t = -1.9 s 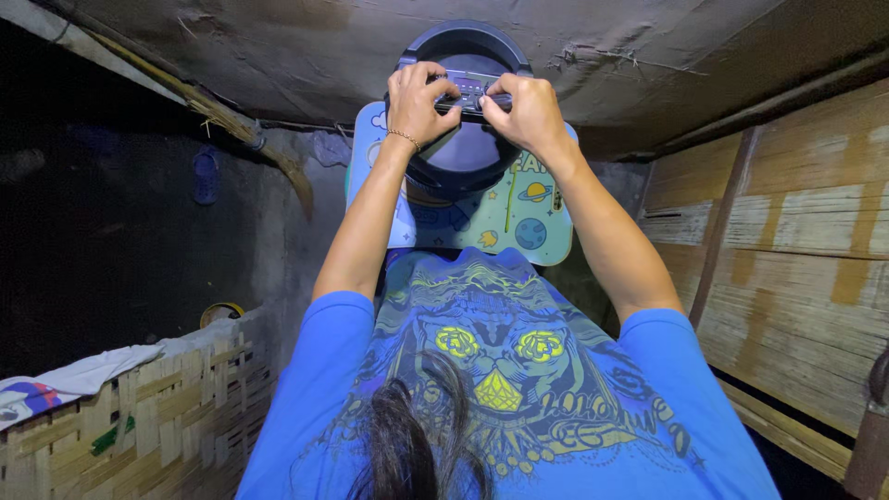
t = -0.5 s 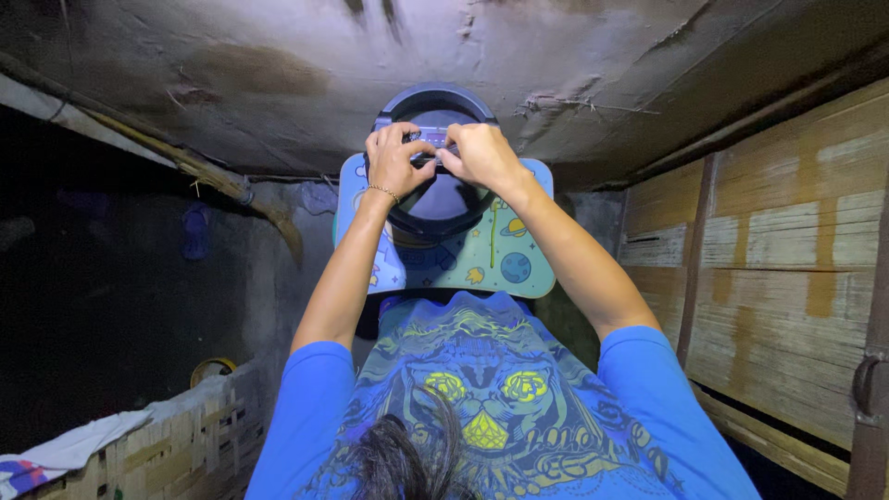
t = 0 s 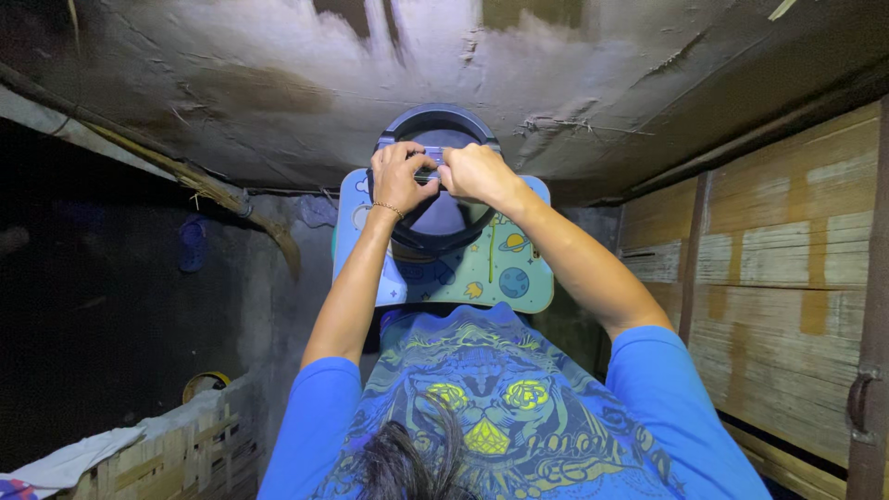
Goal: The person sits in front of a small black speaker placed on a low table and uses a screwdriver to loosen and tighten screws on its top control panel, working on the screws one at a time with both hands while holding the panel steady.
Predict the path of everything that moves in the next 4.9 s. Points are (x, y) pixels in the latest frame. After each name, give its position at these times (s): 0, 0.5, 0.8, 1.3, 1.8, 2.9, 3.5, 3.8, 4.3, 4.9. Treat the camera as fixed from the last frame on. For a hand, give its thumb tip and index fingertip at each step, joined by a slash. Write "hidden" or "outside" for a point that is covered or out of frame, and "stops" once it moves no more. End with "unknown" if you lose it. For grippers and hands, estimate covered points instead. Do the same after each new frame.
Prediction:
small black-handled screwdriver: (435, 174) (435, 172) (440, 172) (455, 162) (465, 156) (460, 184) (457, 181) (452, 175) (459, 167) (447, 166)
right hand: (441, 170)/(451, 166) (445, 172)/(448, 167) (449, 176)/(451, 170) (465, 155)/(453, 147) (471, 164)/(459, 140) (461, 191)/(460, 177) (455, 186)/(459, 175) (449, 179)/(453, 171) (471, 165)/(462, 160) (458, 158)/(447, 159)

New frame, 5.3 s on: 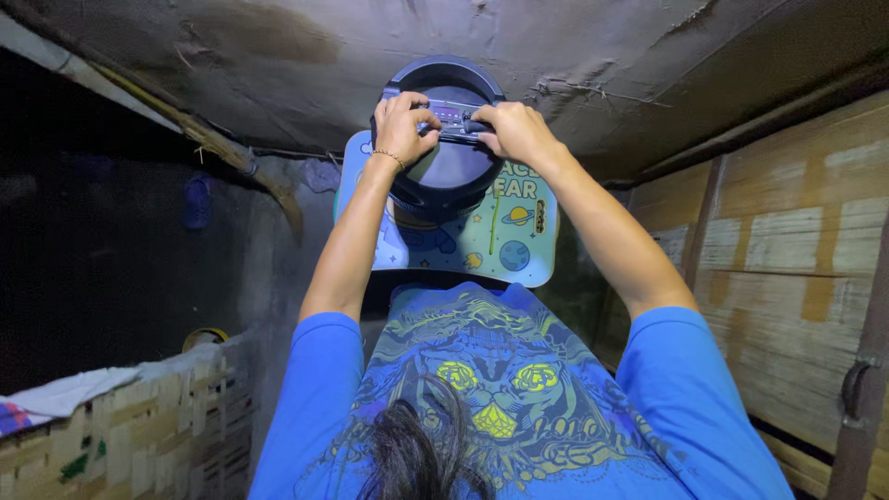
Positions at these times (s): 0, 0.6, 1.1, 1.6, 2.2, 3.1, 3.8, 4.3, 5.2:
small black-handled screwdriver: (471, 128) (473, 131) (460, 134) (455, 124) (449, 116) (464, 140) (458, 117) (469, 132) (455, 133)
right hand: (478, 137)/(475, 119) (478, 131)/(479, 123) (465, 130)/(472, 131) (457, 122)/(464, 116) (451, 106)/(444, 106) (471, 139)/(469, 130) (465, 100)/(448, 104) (474, 136)/(467, 122) (457, 137)/(464, 135)

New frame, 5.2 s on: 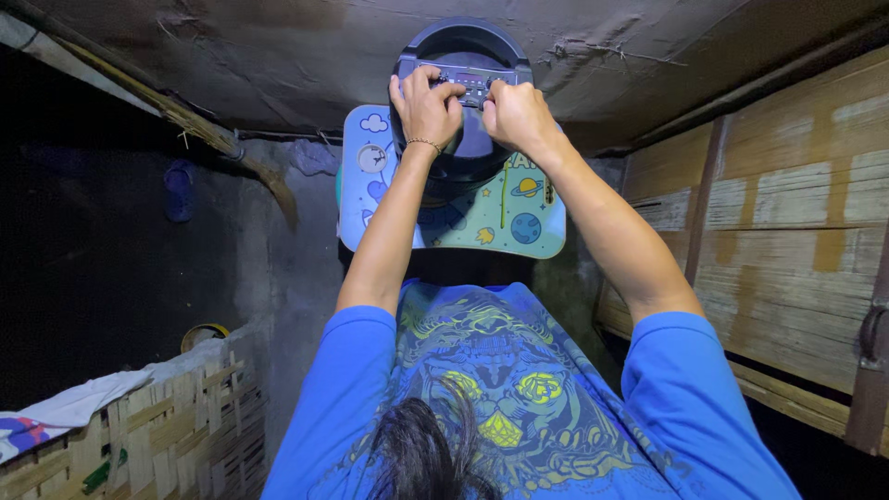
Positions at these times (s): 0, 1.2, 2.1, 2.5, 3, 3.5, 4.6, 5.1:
right hand: (485, 102)/(491, 100) (483, 95)/(477, 85) (486, 94)/(484, 82) (480, 107)/(495, 101) (478, 115)/(488, 108) (471, 98)/(483, 101) (489, 120)/(495, 99) (489, 120)/(490, 102)

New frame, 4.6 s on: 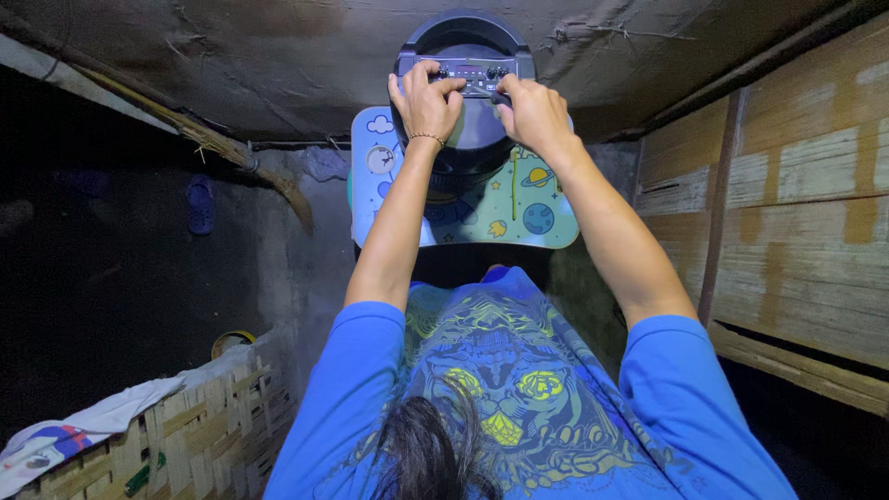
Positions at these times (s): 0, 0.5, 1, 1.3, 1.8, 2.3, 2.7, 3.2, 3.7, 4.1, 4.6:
small black-handled screwdriver: (496, 96) (494, 98) (487, 87) (486, 81) (484, 67) (496, 77) (492, 93) (481, 92) (475, 84) (488, 83) (489, 90)
right hand: (496, 107)/(501, 85) (497, 106)/(496, 89) (488, 78)/(492, 73) (486, 68)/(487, 62) (484, 54)/(477, 63) (503, 87)/(500, 67) (497, 99)/(508, 99) (490, 102)/(498, 100) (486, 81)/(481, 80) (492, 83)/(498, 74) (493, 100)/(503, 92)

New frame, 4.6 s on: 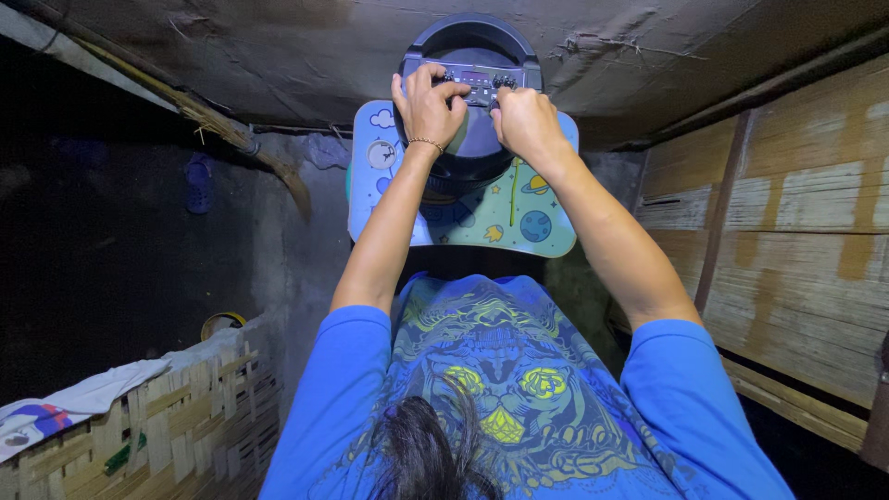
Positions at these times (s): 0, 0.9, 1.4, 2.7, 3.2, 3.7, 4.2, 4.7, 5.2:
small black-handled screwdriver: (489, 101) (485, 101) (480, 98) (488, 107) (482, 106) (490, 94) (480, 90) (505, 119) (499, 111)
right hand: (492, 112)/(503, 105) (488, 107)/(502, 107) (492, 93)/(489, 92) (493, 121)/(497, 105) (492, 110)/(497, 103) (498, 93)/(490, 86) (481, 80)/(471, 84) (504, 128)/(504, 108) (504, 120)/(503, 104)

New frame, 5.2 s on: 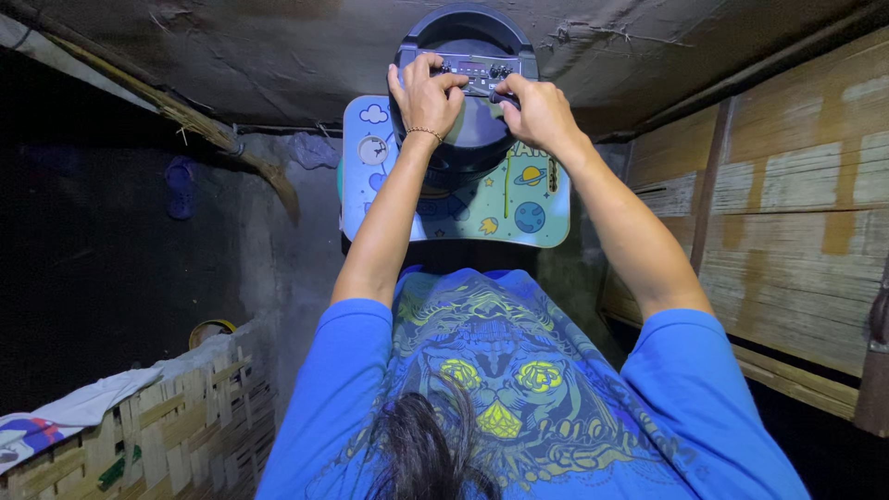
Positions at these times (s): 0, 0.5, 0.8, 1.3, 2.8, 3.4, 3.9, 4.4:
small black-handled screwdriver: (497, 96) (488, 86) (486, 72) (480, 74) (479, 90) (482, 89) (484, 88) (490, 81)
right hand: (502, 105)/(501, 90) (489, 72)/(494, 69) (485, 73)/(479, 60) (490, 73)/(479, 64) (486, 101)/(497, 95) (472, 87)/(477, 86) (496, 90)/(492, 84) (514, 70)/(499, 72)

